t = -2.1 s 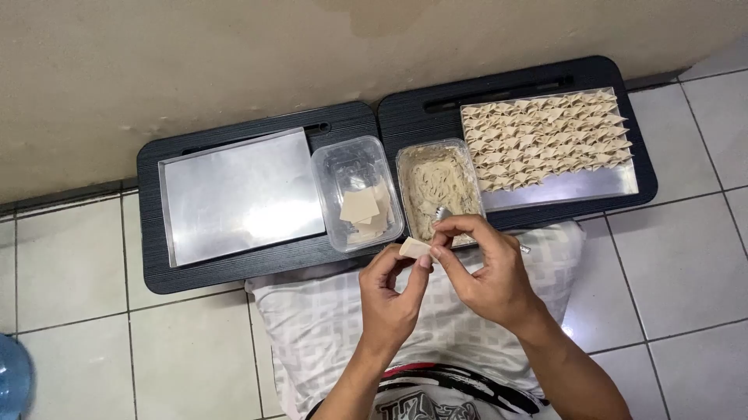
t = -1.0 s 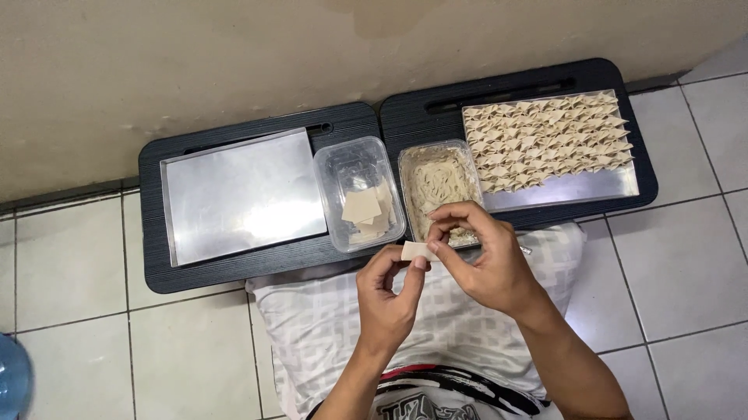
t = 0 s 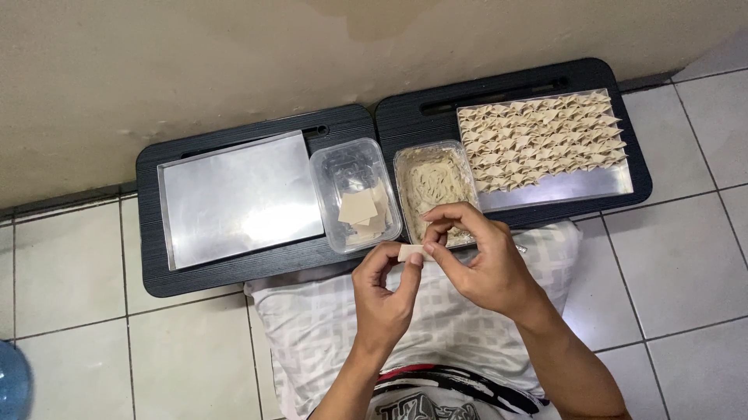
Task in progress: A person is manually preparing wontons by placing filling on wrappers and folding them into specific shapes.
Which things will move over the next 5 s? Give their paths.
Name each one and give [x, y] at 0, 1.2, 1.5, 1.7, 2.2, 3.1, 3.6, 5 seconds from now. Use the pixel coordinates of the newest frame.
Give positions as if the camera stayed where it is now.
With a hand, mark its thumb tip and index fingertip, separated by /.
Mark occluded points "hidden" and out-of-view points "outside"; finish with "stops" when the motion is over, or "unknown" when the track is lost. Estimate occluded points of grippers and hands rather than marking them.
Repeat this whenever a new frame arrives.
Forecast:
wonton wrapper folded into a flower shape: [413, 252] [412, 253] [413, 254] [415, 254] [413, 251] [412, 252] [417, 253] [428, 268]
left hand: [419, 259]/[421, 257] [428, 262]/[429, 261] [423, 260]/[424, 262] [420, 260]/[423, 260] [426, 264]/[429, 259] [427, 259]/[428, 261] [415, 269]/[398, 250] [423, 283]/[432, 271]
right hand: [429, 250]/[425, 219] [428, 253]/[424, 223] [428, 252]/[424, 223] [429, 252]/[426, 222] [428, 249]/[426, 222] [429, 251]/[427, 223] [435, 253]/[430, 223] [439, 262]/[435, 240]

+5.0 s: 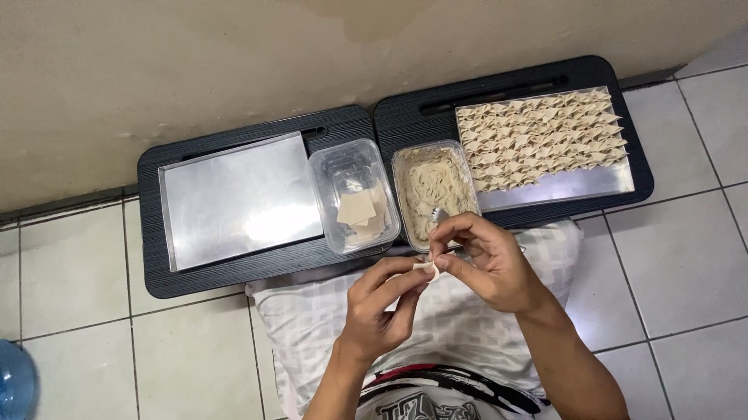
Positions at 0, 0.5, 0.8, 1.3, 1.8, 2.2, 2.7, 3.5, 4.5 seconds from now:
wonton wrapper folded into a flower shape: [427, 270] [428, 271] [429, 277] [432, 284] [432, 287] [432, 288] [432, 287] [427, 273] [419, 266]
left hand: [421, 284]/[430, 272] [424, 287]/[433, 278] [419, 289]/[423, 278] [420, 292]/[421, 286] [419, 296]/[421, 292] [426, 292]/[419, 286] [417, 292]/[423, 287] [435, 287]/[421, 277] [428, 281]/[425, 275]
right hand: [438, 263]/[433, 241] [443, 264]/[437, 239] [442, 270]/[435, 243] [439, 281]/[431, 257] [436, 287]/[427, 266] [436, 290]/[429, 270] [438, 286]/[429, 264] [436, 276]/[434, 251] [433, 270]/[431, 247]

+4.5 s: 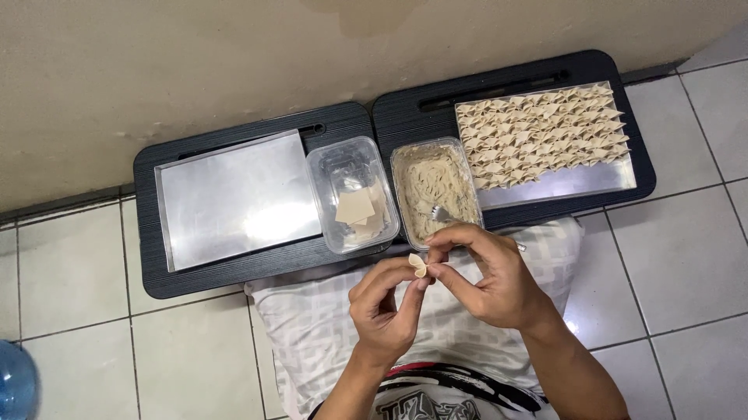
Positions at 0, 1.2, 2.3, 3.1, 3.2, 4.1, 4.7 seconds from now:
wonton wrapper folded into a flower shape: [418, 266] [407, 252] [399, 259] [395, 263] [395, 263] [391, 265] [399, 272]
left hand: [428, 282]/[424, 275] [411, 268]/[400, 263] [406, 272]/[395, 266] [399, 275]/[391, 264] [400, 274]/[392, 267] stops
right hand: [432, 271]/[431, 248] [425, 262]/[429, 243] [416, 271]/[415, 253] [426, 286]/[403, 270] [429, 280]/[409, 269] [427, 280]/[402, 278] [422, 280]/[422, 246]

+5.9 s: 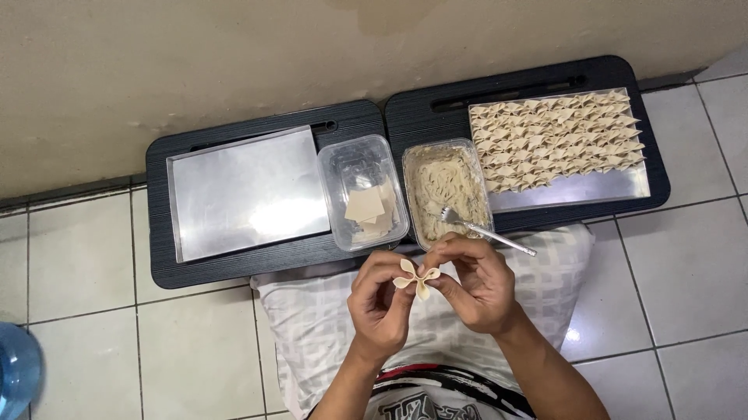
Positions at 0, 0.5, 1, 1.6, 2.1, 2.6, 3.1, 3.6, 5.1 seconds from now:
wonton wrapper folded into a flower shape: [417, 279] [419, 285] [420, 289] [422, 295] stops
left hand: [416, 284]/[413, 278] [416, 288]/[413, 282] [415, 291]/[410, 283] stops
right hand: [430, 282]/[442, 252] [431, 286]/[443, 260] [432, 291]/[448, 258] [433, 296]/[449, 267] [434, 299]/[451, 267] [431, 300]/[446, 270] [429, 300]/[447, 272] [429, 298]/[449, 272] [449, 301]/[444, 267]

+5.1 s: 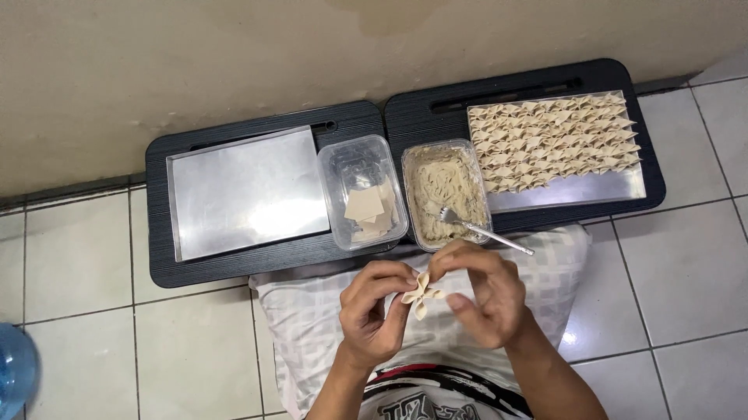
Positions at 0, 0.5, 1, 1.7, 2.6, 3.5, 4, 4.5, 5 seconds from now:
wonton wrapper folded into a flower shape: [422, 295] [427, 287] [440, 277] [572, 196] [579, 179] stops
left hand: [415, 296]/[414, 288] [416, 291]/[419, 280] [424, 279]/[425, 269] [414, 271]/[422, 264] [416, 269]/[423, 261] [417, 268]/[422, 260] [419, 269]/[425, 262] stops
right hand: [449, 299]/[444, 266] [436, 282]/[429, 276] [449, 273]/[440, 268] [574, 197]/[571, 188] [564, 183]/[559, 177] [564, 190]/[566, 173] [566, 188]/[565, 176] [574, 190]/[578, 173] [569, 191]/[577, 176]

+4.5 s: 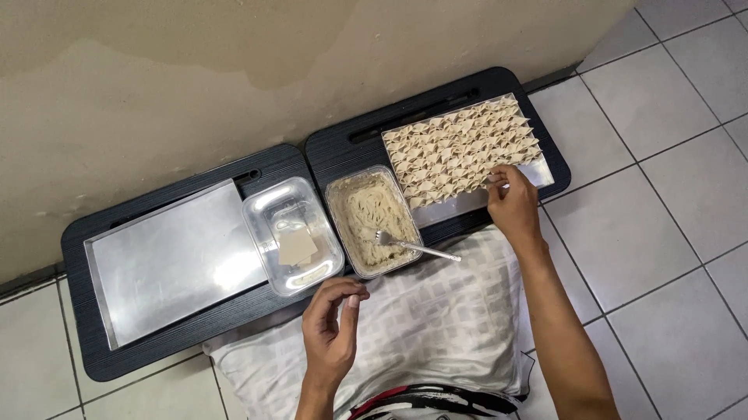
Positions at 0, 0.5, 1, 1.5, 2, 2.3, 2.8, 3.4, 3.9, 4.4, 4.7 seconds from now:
left hand: [358, 300]/[362, 291] [358, 302]/[363, 295] [360, 303]/[364, 293] [361, 304]/[367, 294] [361, 302]/[366, 294] [356, 299]/[361, 291] [340, 299]/[342, 293] [317, 287]/[307, 269] [320, 286]/[311, 265] stops
right hand: [494, 188]/[492, 172] [491, 189]/[493, 175] [484, 191]/[489, 175] [487, 190]/[490, 175] [495, 192]/[497, 175] [497, 199]/[502, 182] [423, 245]/[419, 227] [329, 256]/[311, 236] [327, 257]/[311, 238] [328, 243]/[314, 234] [329, 239]/[314, 233]

